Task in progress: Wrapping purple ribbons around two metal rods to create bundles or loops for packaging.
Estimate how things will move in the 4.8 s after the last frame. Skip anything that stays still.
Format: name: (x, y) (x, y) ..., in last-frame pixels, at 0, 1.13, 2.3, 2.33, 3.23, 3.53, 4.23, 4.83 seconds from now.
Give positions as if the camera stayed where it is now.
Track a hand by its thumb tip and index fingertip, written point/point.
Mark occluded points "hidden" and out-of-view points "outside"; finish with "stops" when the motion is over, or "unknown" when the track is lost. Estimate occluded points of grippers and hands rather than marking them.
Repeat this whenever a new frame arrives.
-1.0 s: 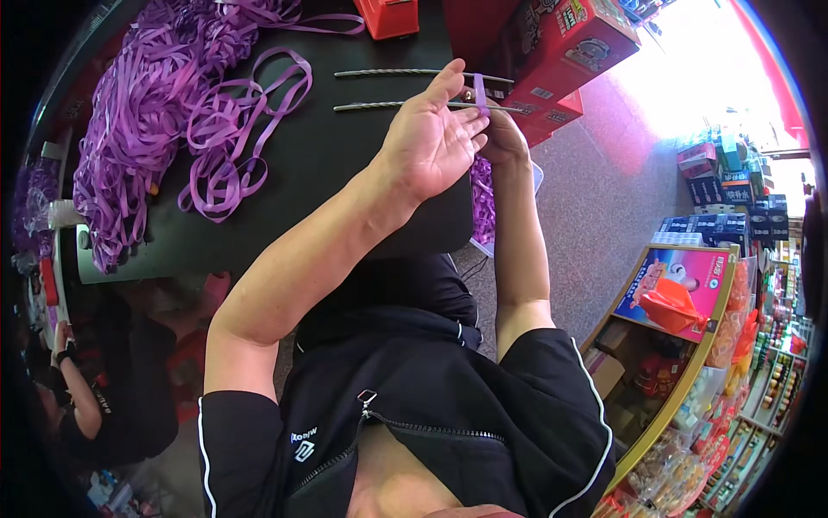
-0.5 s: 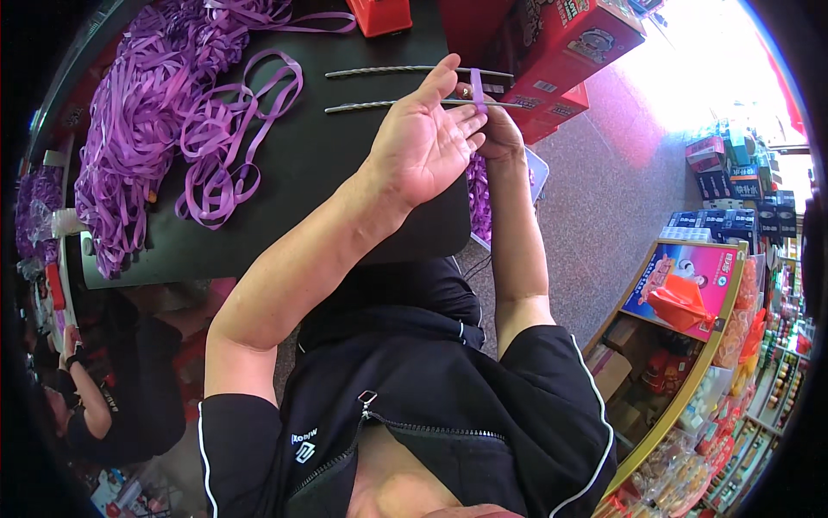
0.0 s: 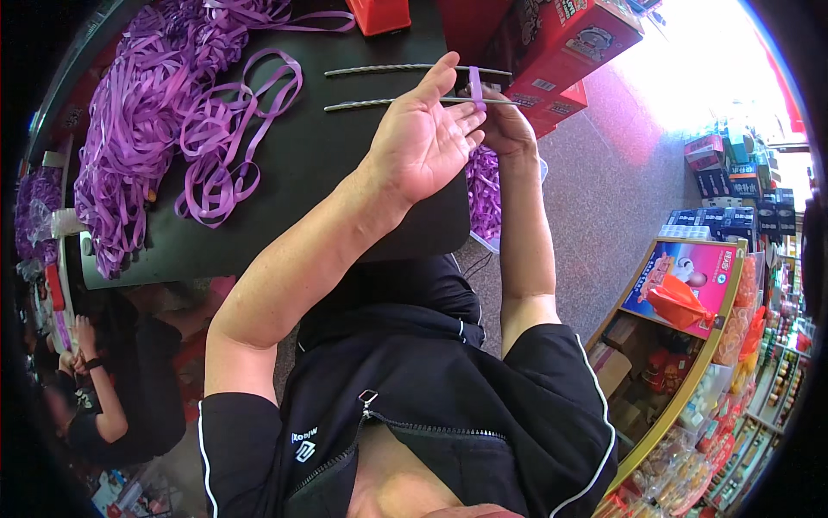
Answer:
right hand: (489, 91)/(472, 87) (492, 86)/(477, 84) (505, 86)/(496, 88) (503, 86)/(494, 88) (478, 97)/(469, 98) (508, 76)/(512, 82) (486, 80)/(496, 82) (510, 82)/(507, 83)

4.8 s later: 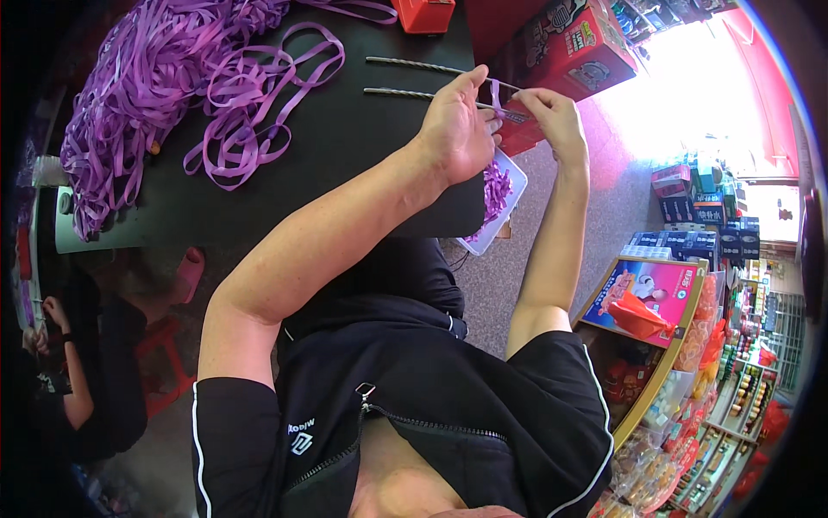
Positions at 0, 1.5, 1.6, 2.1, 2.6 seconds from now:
short purple ribbon loop: (495, 97) (491, 101) (491, 103) (494, 100) (510, 113)
right hand: (519, 97)/(513, 98) (501, 87)/(491, 85) (508, 92)/(497, 98) (507, 106)/(500, 117) (515, 93)/(507, 88)

